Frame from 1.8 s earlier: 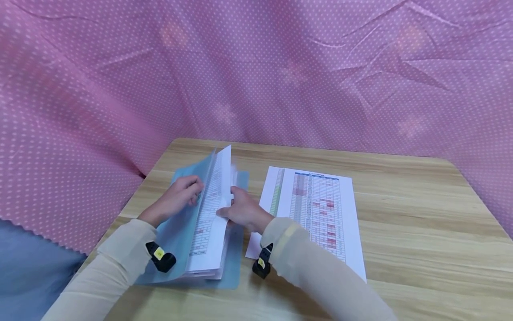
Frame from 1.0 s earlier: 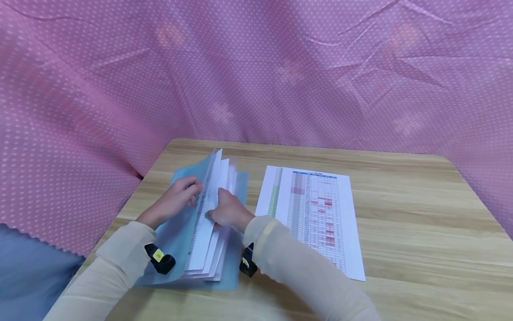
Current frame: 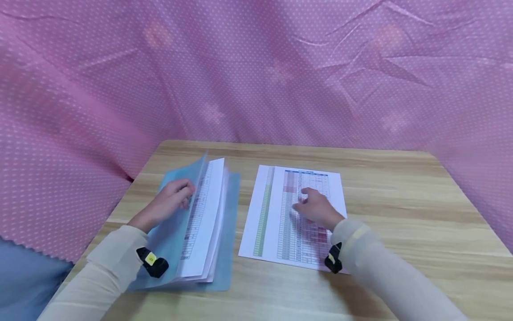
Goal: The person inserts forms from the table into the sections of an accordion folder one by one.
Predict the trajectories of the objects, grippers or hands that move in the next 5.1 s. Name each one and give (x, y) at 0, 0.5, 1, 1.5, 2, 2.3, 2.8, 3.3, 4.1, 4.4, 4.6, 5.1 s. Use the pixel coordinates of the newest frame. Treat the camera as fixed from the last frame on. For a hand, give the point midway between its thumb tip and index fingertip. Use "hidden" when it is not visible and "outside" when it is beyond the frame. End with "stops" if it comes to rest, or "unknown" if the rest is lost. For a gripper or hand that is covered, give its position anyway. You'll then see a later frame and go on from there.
form with blue header and red cells: (305, 215) (308, 215) (317, 217) (318, 214) (300, 204) (284, 198) (269, 206) (256, 210) (241, 215) (242, 216) (237, 217) (223, 220)
right hand: (293, 198) (333, 203) (340, 212) (339, 198) (322, 189) (310, 187) (293, 192) (281, 195) (262, 200) (262, 202) (258, 204) (242, 205)

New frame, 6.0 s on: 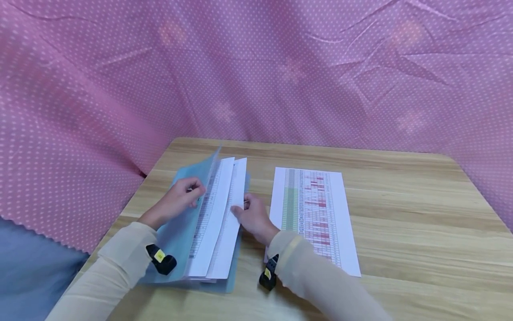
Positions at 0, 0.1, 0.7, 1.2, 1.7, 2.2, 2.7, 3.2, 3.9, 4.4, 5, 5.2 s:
form with green columns and red cells: (310, 215) (310, 215) (310, 215) (310, 215) (310, 215) (310, 215) (310, 215) (315, 217) (316, 216) (323, 221) stops
right hand: (230, 203) (228, 204) (219, 205) (218, 205) (224, 203) (264, 204) (331, 205) (343, 211) (344, 217) (349, 213) stops

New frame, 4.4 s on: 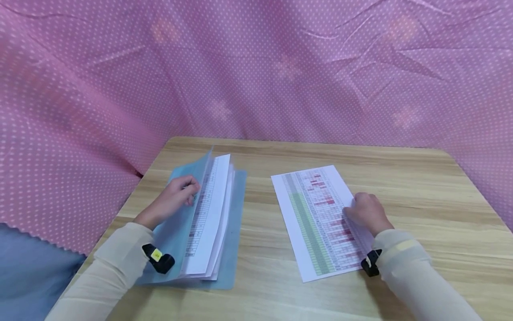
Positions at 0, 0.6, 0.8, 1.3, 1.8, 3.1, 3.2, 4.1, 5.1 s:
form with green columns and red cells: (320, 218) (321, 220) (321, 218) (309, 209) (291, 205) (275, 209) stops
right hand: (346, 209) (345, 210) (346, 210) (332, 194) (316, 194) (301, 196) stops

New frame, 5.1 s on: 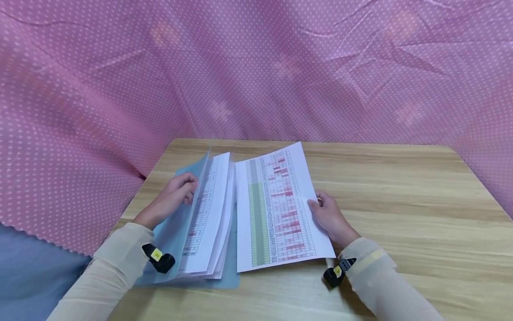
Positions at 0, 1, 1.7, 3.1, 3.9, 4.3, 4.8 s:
form with green columns and red cells: (280, 209) (297, 247) (293, 243) (254, 219) (249, 214) (238, 215) (234, 216)
right hand: (305, 197) (323, 227) (318, 223) (280, 205) (274, 204) (256, 206) (238, 206)

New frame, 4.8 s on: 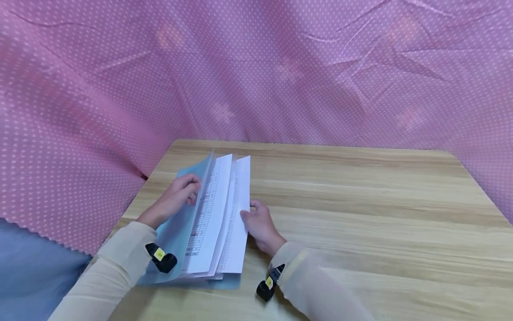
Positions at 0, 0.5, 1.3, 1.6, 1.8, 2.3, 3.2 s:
form with green columns and red cells: (235, 216) (234, 218) (231, 218) (228, 219) (226, 220) (225, 221) hidden
left hand: (198, 186) (197, 186) (197, 185) (197, 185) (197, 186) (198, 185) (222, 203)
right hand: (240, 206) (238, 209) (231, 208) (226, 207) (225, 205) (221, 205) (254, 208)

